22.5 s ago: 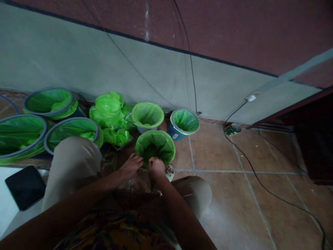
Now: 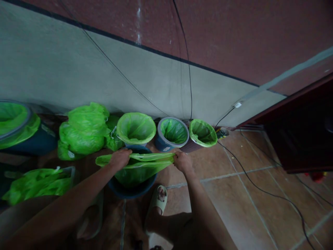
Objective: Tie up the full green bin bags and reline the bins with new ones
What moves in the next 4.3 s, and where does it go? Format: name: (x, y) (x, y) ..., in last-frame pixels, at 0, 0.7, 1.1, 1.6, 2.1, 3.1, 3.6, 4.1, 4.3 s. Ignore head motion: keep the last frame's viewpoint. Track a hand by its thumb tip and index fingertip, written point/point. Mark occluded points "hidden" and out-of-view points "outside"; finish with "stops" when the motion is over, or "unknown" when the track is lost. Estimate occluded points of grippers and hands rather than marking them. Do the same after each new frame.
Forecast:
green drawstring bin bag: (139, 169) (141, 172) (140, 172) (140, 172) (140, 171) (141, 170) (145, 170) (135, 165) (133, 164)
left hand: (128, 157)/(131, 155) (134, 155)/(135, 157) (135, 157)/(136, 160) (134, 158)/(136, 160) (132, 157)/(132, 159) (143, 147)/(143, 153) (148, 152)/(149, 155) (142, 143)/(143, 147) (140, 141)/(141, 147)
right hand: (176, 157)/(173, 158) (145, 163)/(144, 155) (151, 156)/(148, 154) (152, 154)/(149, 154) (147, 151)/(146, 151) (137, 181)/(133, 179) unknown

